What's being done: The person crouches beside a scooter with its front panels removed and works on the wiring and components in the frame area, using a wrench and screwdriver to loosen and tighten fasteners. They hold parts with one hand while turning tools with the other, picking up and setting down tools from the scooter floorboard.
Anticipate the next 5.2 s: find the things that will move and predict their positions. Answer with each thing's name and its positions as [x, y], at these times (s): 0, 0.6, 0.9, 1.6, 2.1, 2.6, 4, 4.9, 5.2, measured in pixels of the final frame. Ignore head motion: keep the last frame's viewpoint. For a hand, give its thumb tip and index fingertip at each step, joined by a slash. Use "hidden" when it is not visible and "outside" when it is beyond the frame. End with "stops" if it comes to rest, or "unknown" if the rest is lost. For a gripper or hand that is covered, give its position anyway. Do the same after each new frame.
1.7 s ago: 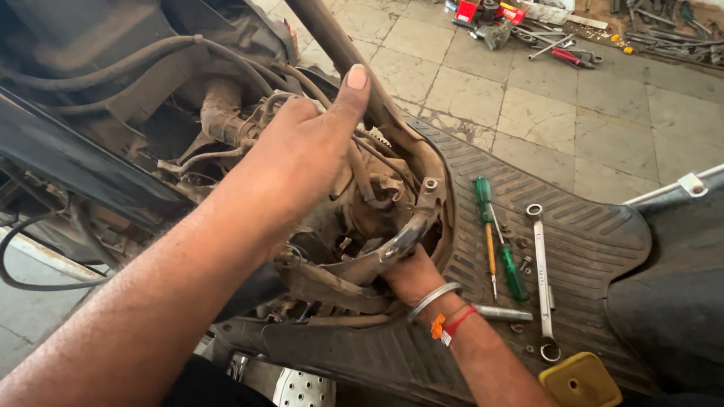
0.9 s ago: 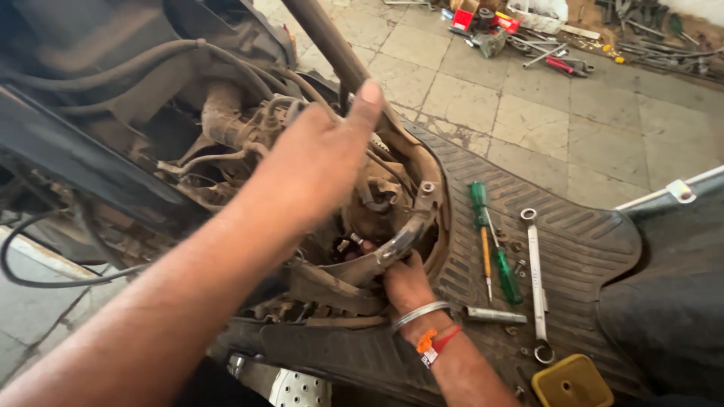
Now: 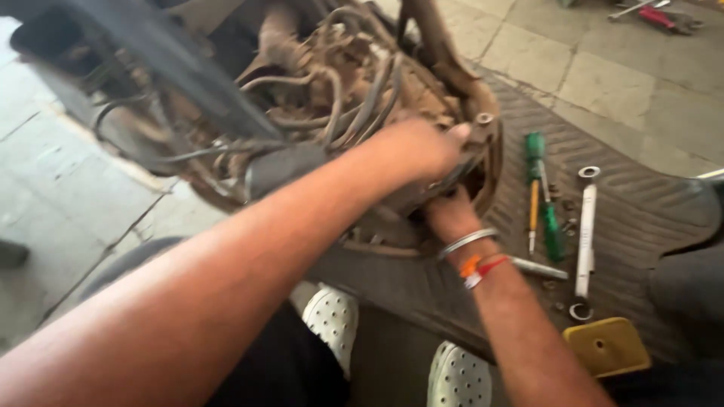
left hand: [464, 133]/[440, 132] [410, 157]/[400, 149] [407, 154]/[394, 138] [428, 156]/[396, 124] [414, 155]/[387, 127] [416, 163]/[386, 128] [414, 146]/[388, 117] [365, 131]/[351, 130] [350, 134]/[339, 123]
right hand: [421, 194]/[414, 182] [426, 187]/[417, 172] [433, 186]/[431, 172] [424, 199]/[415, 197] [442, 175]/[422, 167] [442, 161]/[424, 168] [424, 179]/[433, 170] [448, 202]/[459, 188] [447, 211]/[459, 196]

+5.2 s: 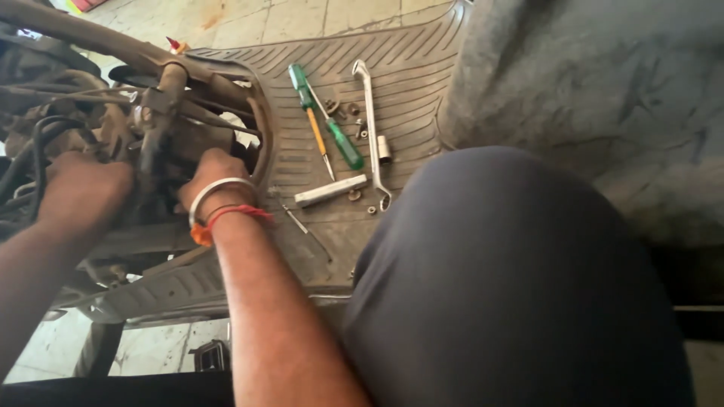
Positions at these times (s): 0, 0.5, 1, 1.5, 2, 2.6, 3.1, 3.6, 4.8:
left hand: [119, 185]/[113, 182] [143, 180]/[144, 182] [160, 149]/[158, 154] [143, 149]/[141, 156] [74, 124]/[97, 143] [29, 72]/[85, 104] [34, 70]/[71, 107] [80, 93]/[98, 114] [145, 169]/[145, 173]
right hand: [191, 198]/[213, 177] [186, 185]/[206, 172] [192, 172]/[203, 167] [200, 171]/[203, 167] [212, 176]/[220, 175] [231, 177]/[245, 168] [231, 183]/[242, 170] [243, 183]/[255, 170] [201, 183]/[205, 183]

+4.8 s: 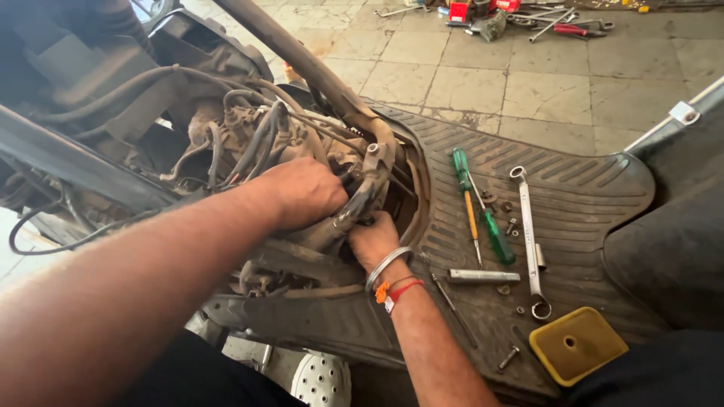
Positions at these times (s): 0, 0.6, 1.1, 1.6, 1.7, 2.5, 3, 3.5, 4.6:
right hand: [347, 225]/[346, 223] [347, 224]/[346, 226] [352, 227]/[349, 228] [354, 229]/[349, 228] [353, 227]/[349, 228] [350, 223]/[346, 224] [352, 227]/[349, 223] [353, 225]/[348, 225] [494, 286]/[481, 266]

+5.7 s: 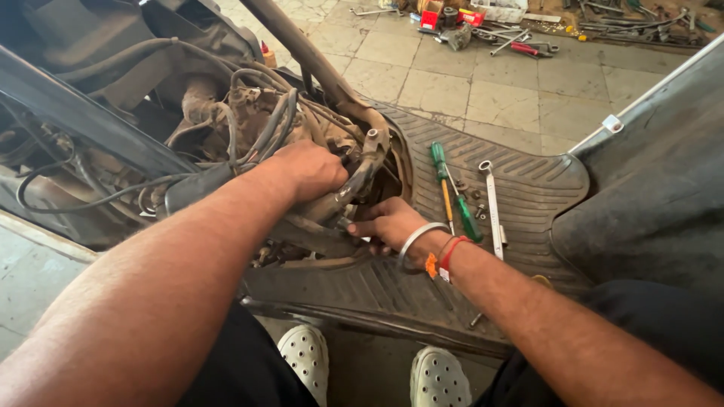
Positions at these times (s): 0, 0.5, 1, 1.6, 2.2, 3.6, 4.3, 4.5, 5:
right hand: [350, 227]/[352, 230] [347, 217]/[349, 219] [345, 220]/[348, 218] [347, 219]/[349, 216] [345, 221]/[345, 212] [340, 214]/[346, 223] [342, 209]/[341, 206] stops

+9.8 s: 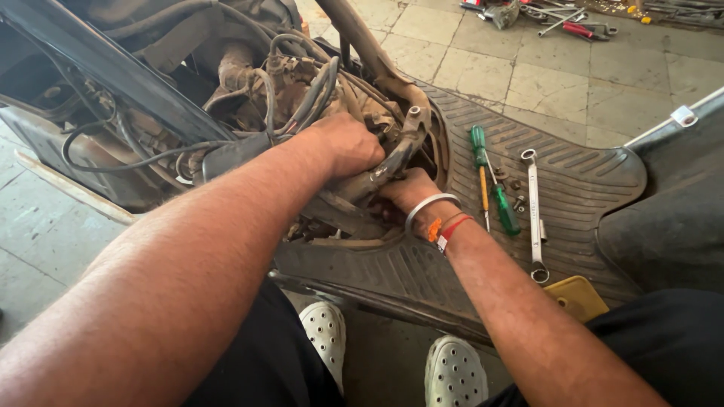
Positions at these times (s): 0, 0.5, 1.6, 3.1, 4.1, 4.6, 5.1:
left hand: [364, 160]/[362, 163] [362, 161]/[362, 162] [342, 130]/[349, 121] [347, 142]/[349, 123] stops

